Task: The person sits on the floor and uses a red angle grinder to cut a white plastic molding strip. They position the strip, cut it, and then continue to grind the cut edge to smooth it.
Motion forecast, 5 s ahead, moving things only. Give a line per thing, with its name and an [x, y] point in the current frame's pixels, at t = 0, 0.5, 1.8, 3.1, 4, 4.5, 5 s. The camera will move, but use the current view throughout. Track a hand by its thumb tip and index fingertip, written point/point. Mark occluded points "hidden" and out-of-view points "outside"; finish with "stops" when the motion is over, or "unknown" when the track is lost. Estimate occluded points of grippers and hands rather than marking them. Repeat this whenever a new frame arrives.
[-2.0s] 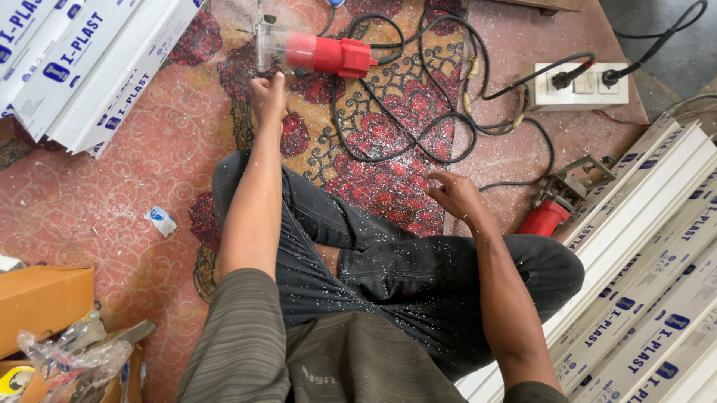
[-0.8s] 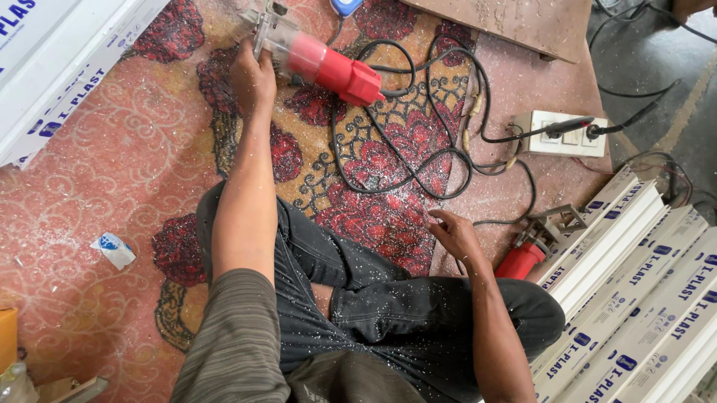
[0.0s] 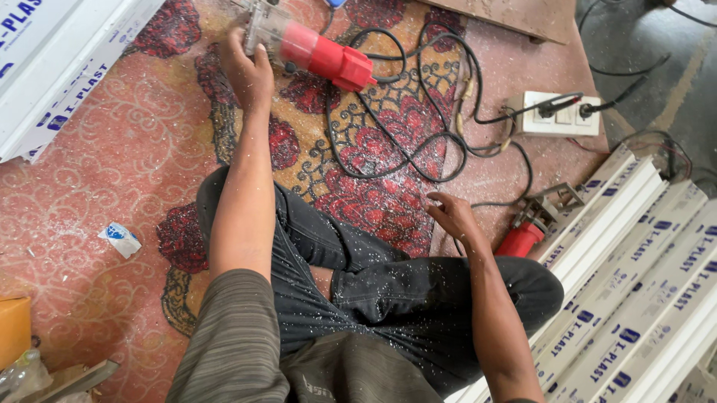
red power router with clear base and metal guide: [313, 52] [328, 47] stops
left hand: [254, 32]/[237, 17] [363, 113]/[349, 116] [352, 114]/[349, 107] stops
right hand: [425, 206]/[429, 193] [551, 253]/[552, 252] [551, 251]/[544, 245] [551, 255]/[546, 246] [551, 254]/[543, 245] [550, 256]/[540, 244] [545, 246]/[537, 243]

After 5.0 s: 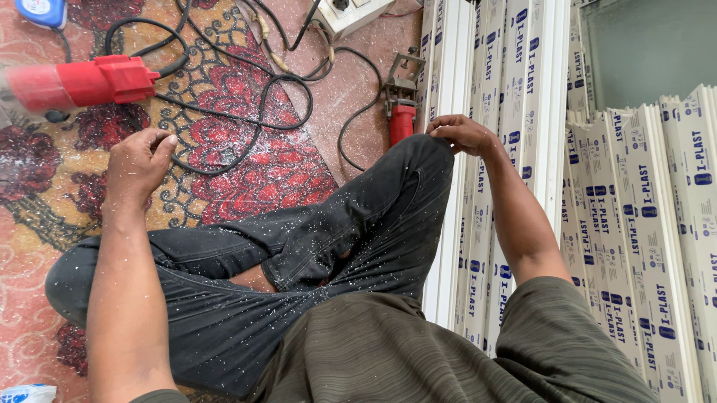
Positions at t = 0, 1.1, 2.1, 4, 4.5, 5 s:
left hand: [172, 138]/[168, 134] [175, 141]/[169, 135] [204, 149]/[198, 145] unknown
right hand: [434, 132]/[428, 134] [441, 137]/[430, 135] [502, 401]/[482, 377] [256, 186]/[252, 178] [265, 185]/[263, 177] [285, 199]/[279, 191]

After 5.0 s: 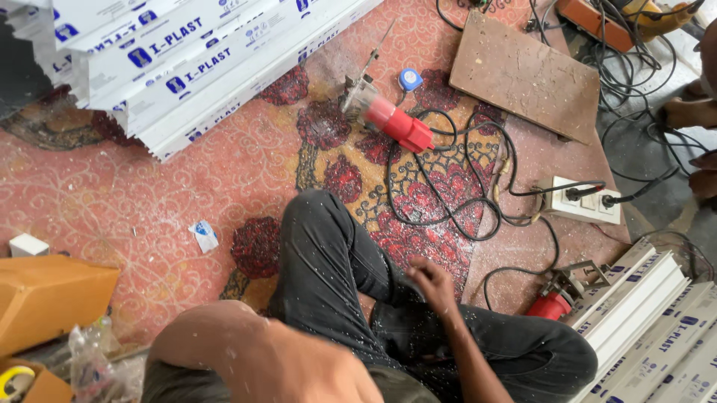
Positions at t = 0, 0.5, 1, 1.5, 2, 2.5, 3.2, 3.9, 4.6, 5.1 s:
white I-PLAST molding strip with mitered ends: hidden hidden outside outside outside outside outside [439, 210] [528, 222] [515, 247]
left hand: outside outside outside outside outside [208, 5]/outside [154, 60]/outside [309, 201]/[319, 176] [284, 150]/[271, 138] [242, 135]/[234, 121]
right hand: [412, 270]/[411, 260] [368, 317]/[370, 326] [371, 333]/[375, 343] [372, 337]/[377, 348] [368, 332]/[373, 342] [364, 313]/[366, 323] [348, 290]/[348, 292] [480, 210]/[460, 191] [409, 207]/[404, 193] [354, 229]/[370, 196]

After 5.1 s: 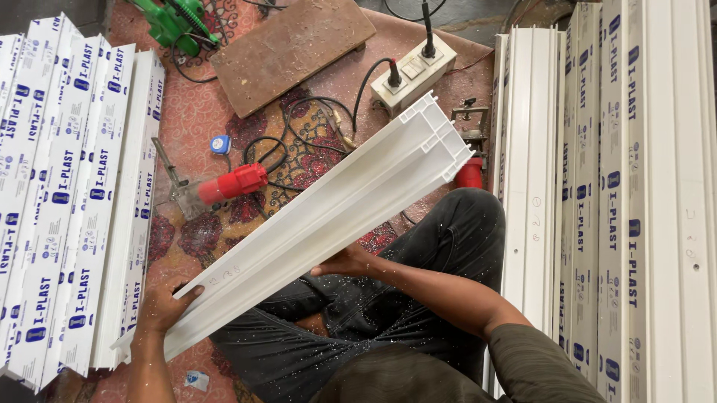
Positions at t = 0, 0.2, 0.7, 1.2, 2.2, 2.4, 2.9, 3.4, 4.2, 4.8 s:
white I-PLAST molding strip with mitered ends: [303, 233] [302, 232] [302, 230] [273, 232] [326, 228] [328, 230] [337, 237] [333, 242] stops
left hand: [202, 289]/[192, 284] [205, 286]/[195, 284] [207, 284]/[197, 284] [237, 233]/[220, 235] [273, 258]/[271, 254] [278, 257]/[278, 252] [307, 245]/[305, 236] [307, 250]/[304, 241] [306, 247]/[305, 238] [320, 243]/[310, 236]
right hand: [313, 274]/[304, 240] [313, 269]/[303, 235] [317, 261]/[308, 230] [343, 202]/[336, 213] [366, 203]/[363, 213] [370, 211]/[373, 214] [388, 227]/[394, 210] [486, 171]/[505, 165] [494, 184]/[493, 138] [500, 164]/[509, 157]

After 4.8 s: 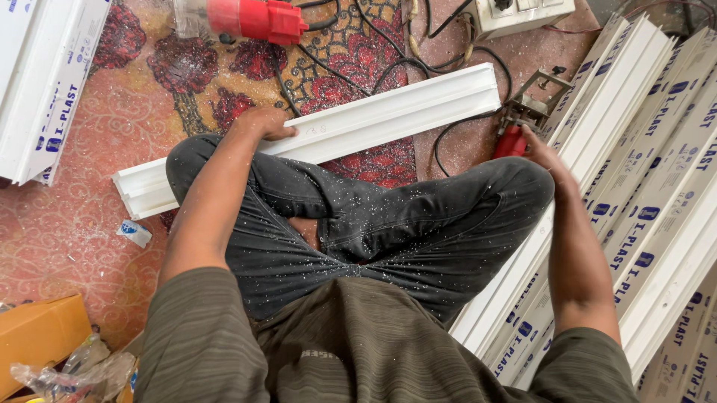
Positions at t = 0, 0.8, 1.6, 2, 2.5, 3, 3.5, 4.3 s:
red power router with clear base and metal guide: [241, 17] [241, 17] [241, 17] [241, 17] [241, 17] [241, 17] [244, 32] [347, 62]
white I-PLAST molding strip with mitered ends: [317, 137] [317, 120] [322, 150] [324, 138] [328, 124] [331, 145] [324, 168] [326, 150]
left hand: [297, 134]/[286, 121] [288, 143]/[279, 121] [308, 89]/[299, 71] [320, 129]/[302, 124] [287, 146]/[281, 126] [311, 139]/[299, 125] [283, 37]/[293, 13] [407, 60]/[383, 15]
right hand: [509, 140]/[516, 137] [420, 154]/[419, 126] [394, 143]/[410, 117] [382, 119]/[393, 104] [358, 105]/[370, 76] [382, 148]/[386, 102] [375, 183]/[390, 134] [369, 106]/[396, 41]

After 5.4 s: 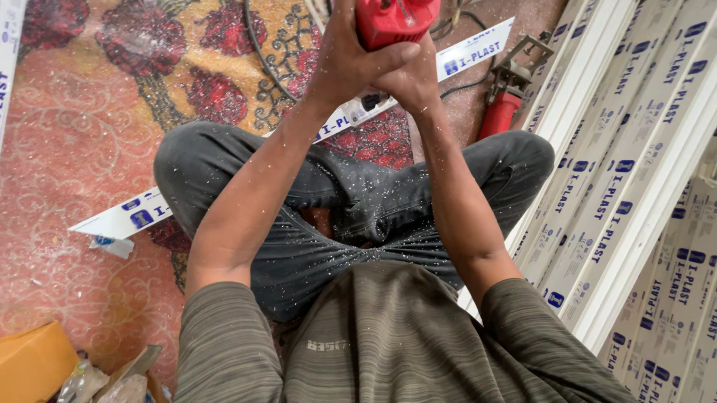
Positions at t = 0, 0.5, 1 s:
red power router with clear base and metal guide: [392, 34] [387, 54] [393, 56]
left hand: [415, 58]/outside [404, 26]/[389, 23] [400, 23]/[386, 31]
right hand: [363, 70]/[384, 16] [367, 60]/[384, 29] [365, 69]/[385, 36]

